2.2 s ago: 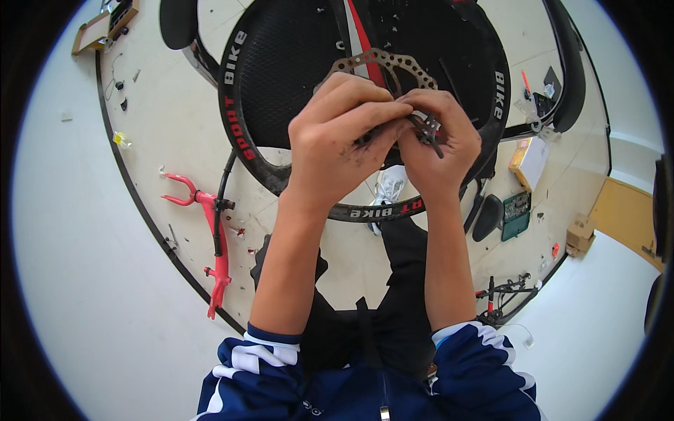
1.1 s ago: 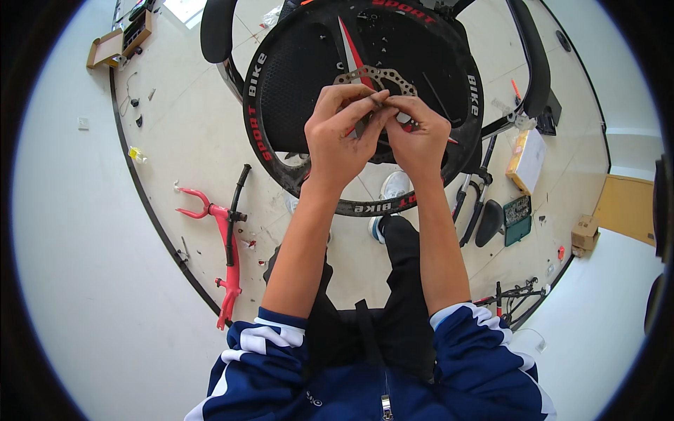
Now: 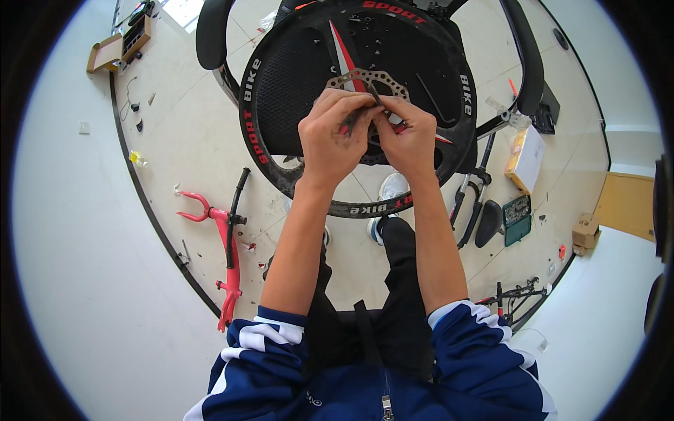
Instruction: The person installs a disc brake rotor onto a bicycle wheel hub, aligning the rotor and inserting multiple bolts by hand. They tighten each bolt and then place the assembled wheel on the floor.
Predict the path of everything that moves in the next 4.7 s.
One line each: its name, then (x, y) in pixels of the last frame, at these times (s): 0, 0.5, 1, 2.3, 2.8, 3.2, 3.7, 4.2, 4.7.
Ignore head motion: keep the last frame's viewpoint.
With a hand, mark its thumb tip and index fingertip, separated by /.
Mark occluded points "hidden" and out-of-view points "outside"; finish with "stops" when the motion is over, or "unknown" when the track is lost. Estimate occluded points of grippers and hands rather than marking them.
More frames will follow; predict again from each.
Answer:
black L-shaped hex key: (374, 93) hidden hidden (344, 101) (340, 100) (381, 182) (392, 165) (390, 154) (395, 151)
small steel bolt: hidden hidden hidden (408, 114) (387, 109) (397, 142) (383, 124) (383, 121) hidden
left hand: (373, 109)/(372, 99) (374, 115)/(378, 104) (378, 118)/(384, 103) (365, 112)/(357, 103) (354, 106)/(350, 97) (379, 175)/(378, 171) (381, 173)/(387, 159) (384, 160)/(384, 147) (387, 155)/(388, 140)
right hand: (376, 110)/(371, 92) (408, 113)/(397, 81) (415, 110)/(410, 104) (419, 114)/(412, 107) (400, 112)/(388, 106) (408, 141)/(397, 139) (393, 127)/(378, 125) (394, 122)/(376, 120) (406, 139)/(410, 120)

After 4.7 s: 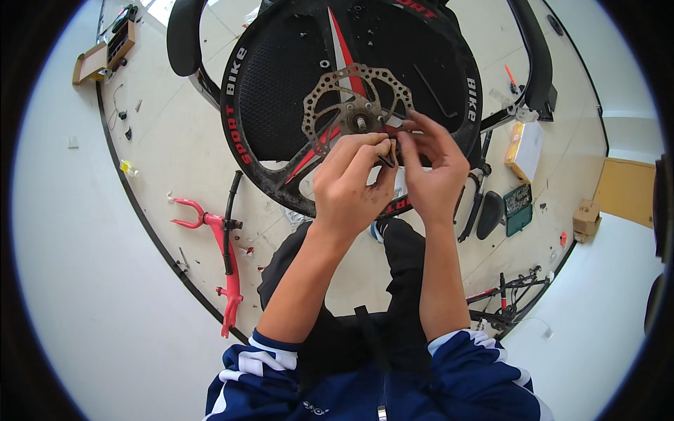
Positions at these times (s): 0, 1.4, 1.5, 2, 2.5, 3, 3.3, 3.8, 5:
black L-shaped hex key: (392, 154) (412, 138) (416, 134) (415, 129) (414, 123) (410, 136) (415, 141) hidden hidden
left hand: (383, 158)/(384, 142) (370, 128)/(378, 113) (370, 128)/(379, 112) (372, 128)/(376, 115) (375, 127)/(377, 115) (371, 130)/(377, 116) stops
right hand: (403, 138)/(407, 116) (388, 127)/(390, 117) (388, 125)/(391, 117) (386, 126)/(387, 114) (392, 123)/(397, 115) (385, 126)/(391, 118) (381, 126)/(389, 119) (386, 127)/(390, 112) (381, 130)/(381, 118)

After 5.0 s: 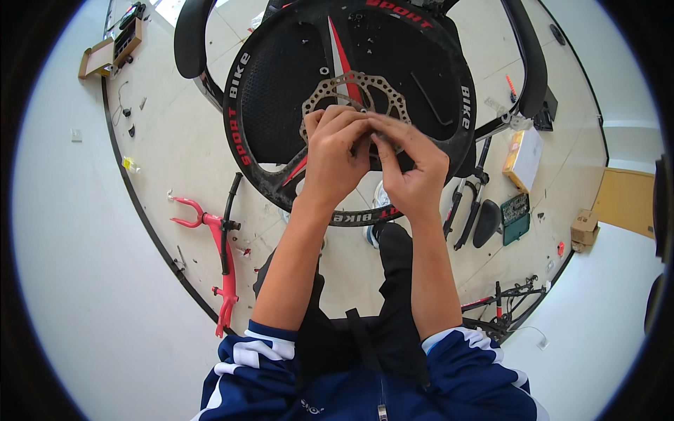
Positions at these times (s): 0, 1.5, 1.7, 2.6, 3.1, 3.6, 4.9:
black L-shaped hex key: hidden (313, 105) (310, 105) (327, 163) (329, 162) (332, 163) hidden
left hand: (365, 137)/(373, 126) (340, 104)/(333, 99) (335, 105)/(327, 99) (351, 152)/(352, 140) (354, 151)/(356, 140) (355, 151)/(357, 141) (357, 158)/(359, 139)
right hand: (376, 137)/(376, 125) (377, 58)/(376, 50) (379, 55)/(378, 49) (377, 147)/(380, 139) (374, 143)/(378, 138) (373, 144)/(377, 138) (369, 153)/(370, 143)

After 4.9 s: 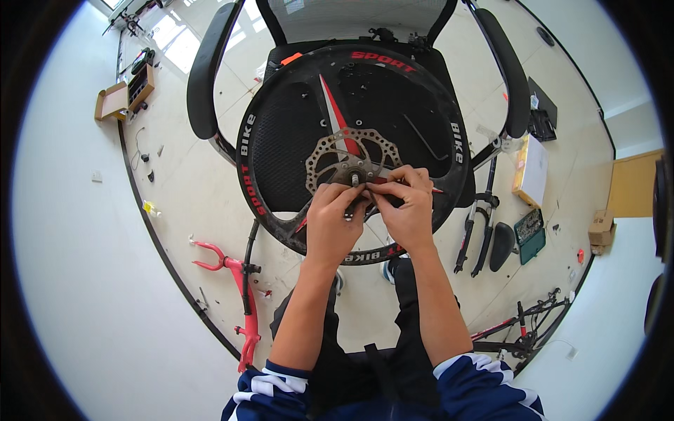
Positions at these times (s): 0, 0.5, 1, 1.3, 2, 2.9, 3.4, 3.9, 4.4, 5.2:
black L-shaped hex key: hidden (391, 176) (415, 194) (408, 194) (397, 190) hidden hidden hidden (377, 211) (387, 191)
right hand: (371, 197)/(371, 187) (382, 186)/(384, 177) (384, 189)/(384, 183) (378, 194)/(379, 187) (371, 193)/(373, 184) (370, 194)/(376, 186) (372, 198)/(370, 185) (371, 197)/(367, 185) (370, 201)/(367, 183) (371, 191)/(371, 179)

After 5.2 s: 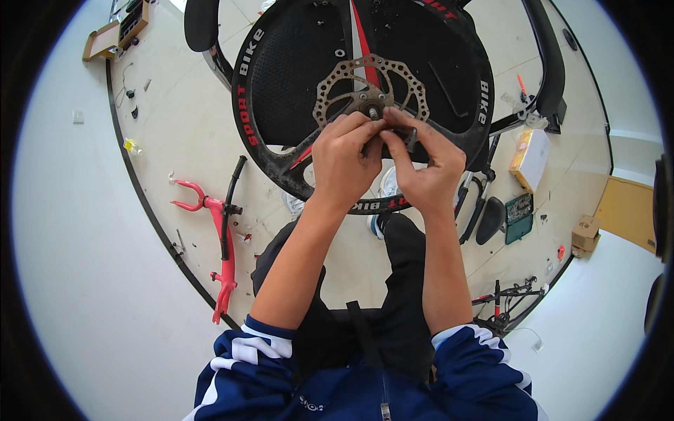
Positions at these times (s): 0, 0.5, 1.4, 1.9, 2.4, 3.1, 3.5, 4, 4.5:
black L-shaped hex key: (409, 135) (416, 123) (427, 103) (406, 116) (407, 114) (398, 108) (442, 97) (403, 108) (401, 107)
steel disc brake rotor: (371, 106) (371, 106) (371, 110) (382, 107) (386, 104) stops
left hand: (374, 134)/(379, 125) (378, 141)/(386, 128) (350, 103)/(343, 89) (364, 81)/(344, 73) (366, 77)/(354, 71) (360, 73)/(346, 74) stops
right hand: (390, 132)/(393, 117) (391, 132)/(392, 117) (430, 119)/(428, 111) (412, 122)/(410, 106) (422, 117)/(408, 102) (397, 113)/(402, 104) (427, 115)/(428, 103) (409, 128)/(400, 112) (408, 129)/(397, 115)

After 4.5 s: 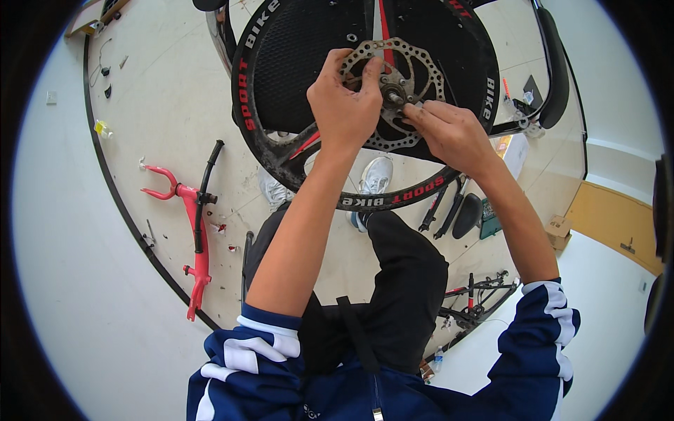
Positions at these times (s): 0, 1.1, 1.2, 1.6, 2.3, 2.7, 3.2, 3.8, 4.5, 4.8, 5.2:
black L-shaped hex key: (411, 102) hidden hidden hidden (442, 147) (404, 138) (403, 124) (410, 128) (432, 132) (425, 139) (425, 152)
steel disc brake rotor: (391, 93) (381, 102) (375, 101) (374, 108) (388, 95) stops
small steel bolt: hidden hidden hidden hidden (408, 141) (376, 119) (378, 117) hidden hidden hidden hidden
left hand: (378, 60)/(363, 58) (362, 72)/(351, 78) (359, 71)/(349, 78) (357, 60)/(348, 71) (402, 150)/(400, 135) (368, 122)/(364, 118) (372, 121)/(375, 113) (375, 116)/(373, 111) (375, 116)/(372, 108) (375, 116)/(373, 110) (374, 128)/(381, 111)
right hand: (415, 124)/(406, 110) (424, 127)/(429, 119) (468, 99)/(469, 94) (396, 29)/(404, 25) (406, 148)/(409, 134) (382, 129)/(389, 117) (382, 126)/(391, 121) (399, 135)/(395, 132) (442, 131)/(430, 125) (411, 132)/(416, 122) (399, 134)/(406, 123)

